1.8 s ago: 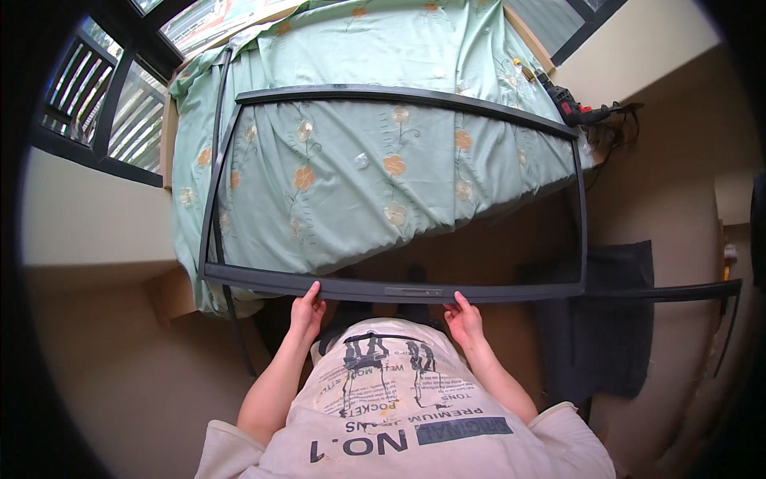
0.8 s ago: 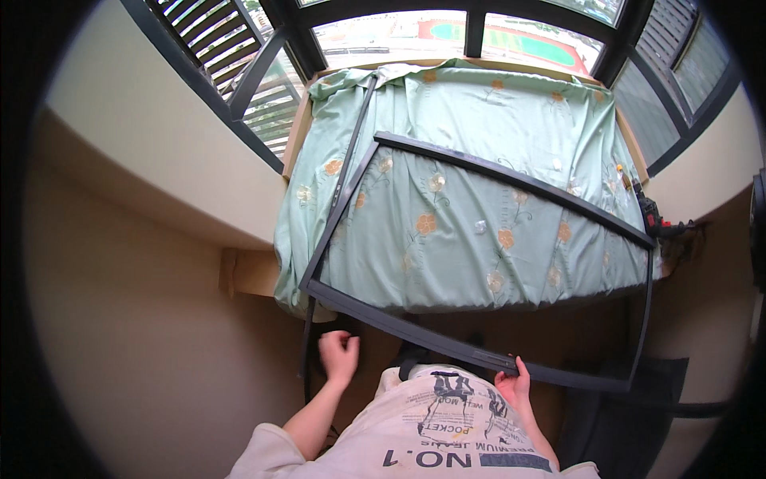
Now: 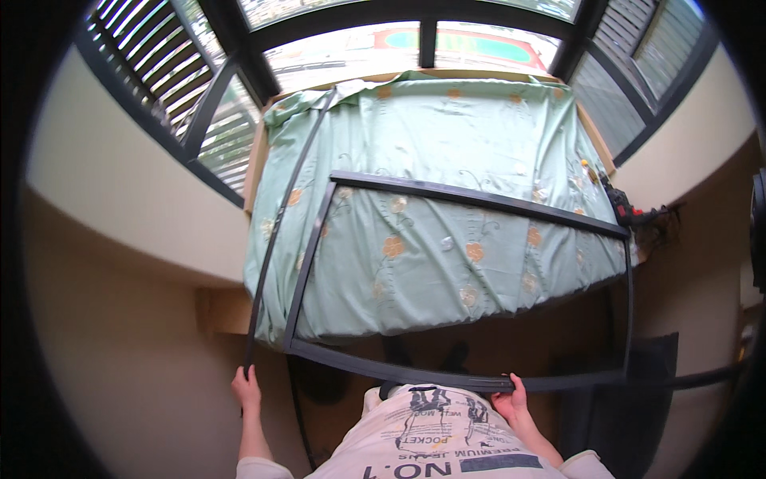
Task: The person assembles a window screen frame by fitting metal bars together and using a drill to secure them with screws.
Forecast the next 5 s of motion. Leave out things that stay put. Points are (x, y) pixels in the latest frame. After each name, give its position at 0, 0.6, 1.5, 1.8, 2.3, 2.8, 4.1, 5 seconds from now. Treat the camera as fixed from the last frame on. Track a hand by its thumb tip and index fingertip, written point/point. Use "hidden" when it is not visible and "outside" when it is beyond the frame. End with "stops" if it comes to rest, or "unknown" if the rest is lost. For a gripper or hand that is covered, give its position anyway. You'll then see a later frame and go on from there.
dark gray window screen frame: (467, 283) (477, 288) (459, 289) (460, 301) (471, 285) (471, 258) (512, 231) (490, 250)
long thin black strip: (280, 216) (422, 167) (442, 130) (459, 125) stops
left hand: (250, 366)/(247, 375) (295, 290)/(281, 298) (352, 142)/(348, 141) (398, 158)/(402, 149) (479, 205)/(471, 194) (436, 177)/(427, 168) (512, 342)/(508, 348) (569, 321)/(565, 322)
right hand: (514, 374)/(506, 377) (497, 375)/(489, 375) (509, 383)/(503, 385) (508, 390)/(501, 392) (503, 385)/(499, 392) (502, 352)/(499, 359) (604, 284)/(601, 286) (625, 210)/(623, 202)

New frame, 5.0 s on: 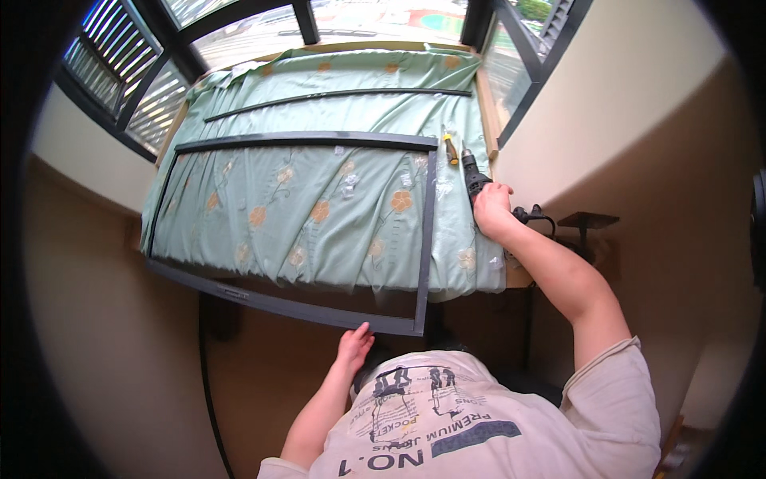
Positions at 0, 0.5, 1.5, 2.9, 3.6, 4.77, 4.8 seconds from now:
dark gray window screen frame: (293, 222) (285, 228) (310, 239) (310, 239) (310, 239) (289, 246) (289, 246)
black and red power drill: (480, 192) (476, 197) (512, 379) (480, 356) (488, 352) stops
left hand: (365, 325)/(366, 324) (411, 327)/(410, 325) (455, 379)/(456, 367) (461, 349)/(452, 340) (439, 334)/(435, 326) (396, 327)/(417, 321) (396, 327)/(417, 321)
right hand: (484, 206)/(485, 196) (488, 206)/(488, 186) (519, 405)/(514, 404) (504, 372)/(494, 366) (513, 371)/(505, 362) (511, 373)/(500, 367) (511, 373)/(500, 367)

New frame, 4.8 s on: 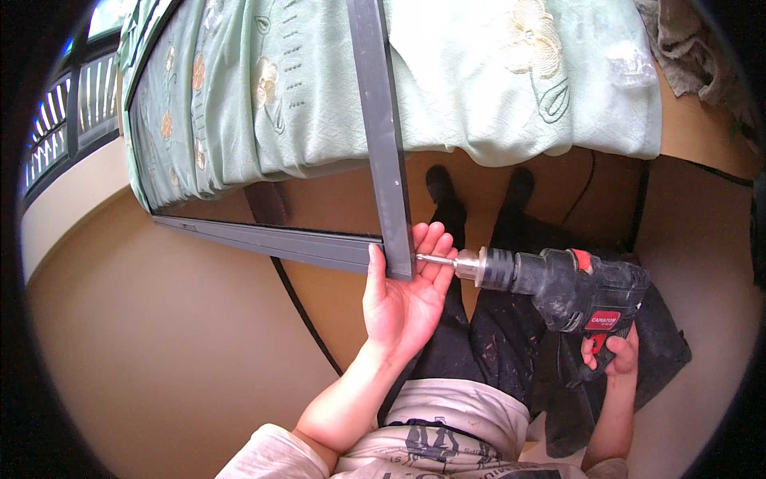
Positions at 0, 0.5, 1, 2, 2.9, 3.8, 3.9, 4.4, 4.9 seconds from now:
dark gray window screen frame: (251, 114) (256, 87) stops
black and red power drill: (583, 290) (641, 300) (630, 59) (618, 43) (610, 26) stops
left hand: (365, 247)/(418, 224) (430, 283)/(446, 257) (355, 331)/(364, 334) (285, 268)/(286, 279) (275, 277)/(278, 270) (207, 270)/(210, 267) (190, 270)/(192, 268) (156, 221)/(158, 221) (152, 188)/(153, 188)
right hand: (612, 342)/(600, 308) (626, 365)/(611, 322) (578, 173)/(572, 131) (620, 155)/(586, 151) (428, 225)/(447, 234) (321, 237)/(328, 237) (288, 207)/(298, 210) (206, 192)/(221, 186) (199, 244)/(205, 243)

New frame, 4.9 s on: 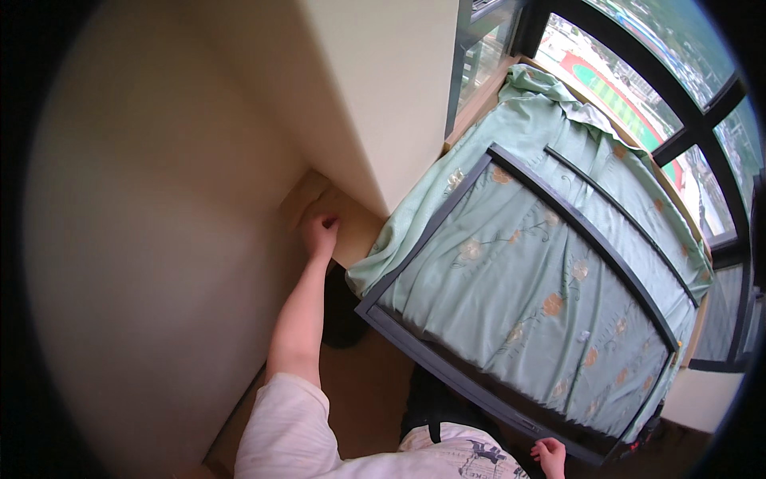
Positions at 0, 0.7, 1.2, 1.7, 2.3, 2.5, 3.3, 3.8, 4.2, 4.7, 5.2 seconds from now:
dark gray window screen frame: (527, 311) (537, 306) (546, 326) (630, 336) (698, 219) (682, 201) (717, 230) hidden hidden outside (621, 438)
left hand: (337, 219)/(333, 216) (365, 306)/(369, 303) (350, 326)/(360, 315) (129, 445)/(102, 256) unknown
right hand: (541, 443)/(539, 443) (538, 450)/(553, 443) (549, 456)/(562, 444) (664, 466)/(674, 460) unknown

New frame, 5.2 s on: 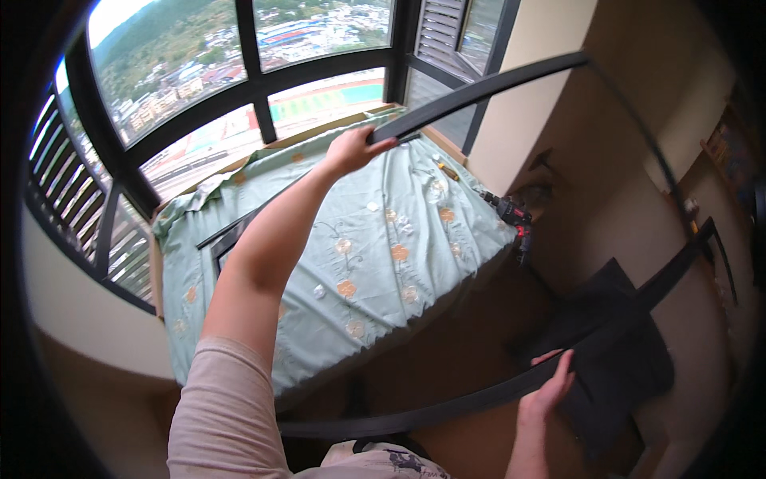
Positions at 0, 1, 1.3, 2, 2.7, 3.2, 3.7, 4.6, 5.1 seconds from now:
dark gray window screen frame: (467, 263) (379, 286) (361, 292) (346, 285) (346, 285) (344, 291) (351, 294) stops
black and red power drill: (510, 212) (510, 212) (510, 212) (510, 212) (515, 212) (552, 256) (542, 271) (539, 269) (536, 264)
left hand: (395, 143)/(376, 140) (321, 225)/(307, 224) (303, 231)/(289, 230) (275, 257)/(267, 240) (496, 291)/(490, 297) (491, 283)/(491, 282) (507, 280)/(496, 281) stops
right hand: (572, 352)/(565, 352) (441, 343)/(439, 348) (421, 339)/(415, 344) (466, 333)/(460, 336) (518, 229)/(511, 234) (569, 273)/(560, 276) (564, 281)/(553, 288) (559, 277)/(547, 282) (557, 269)/(546, 271)

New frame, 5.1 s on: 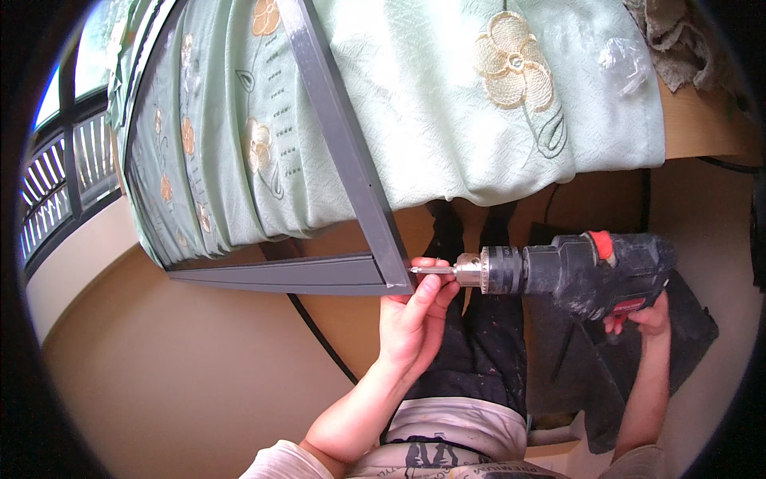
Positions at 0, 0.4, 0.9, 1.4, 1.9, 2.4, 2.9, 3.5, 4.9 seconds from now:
dark gray window screen frame: (237, 144) (235, 142) (237, 142) (238, 139) (240, 141) (236, 129) (248, 121) stops
black and red power drill: (598, 273) (619, 246) (615, 249) (615, 249) (611, 253) (639, 290) (632, 59) (599, 38) (96, 216)
left hand: (430, 283)/(425, 262) (382, 284)/(407, 236) (345, 260)/(396, 223) (345, 260)/(397, 224) (346, 260)/(399, 223) (357, 265)/(419, 244) (355, 388)/(365, 368) (282, 354)/(292, 345) (165, 241)/(165, 240)
right hand: (628, 316)/(619, 278) (667, 294)/(660, 229) (665, 299)/(649, 245) (663, 299)/(645, 250) (657, 295)/(638, 253) (649, 342)/(632, 299) (579, 179)/(541, 150) (616, 108)/(605, 112) (272, 334)/(257, 320)

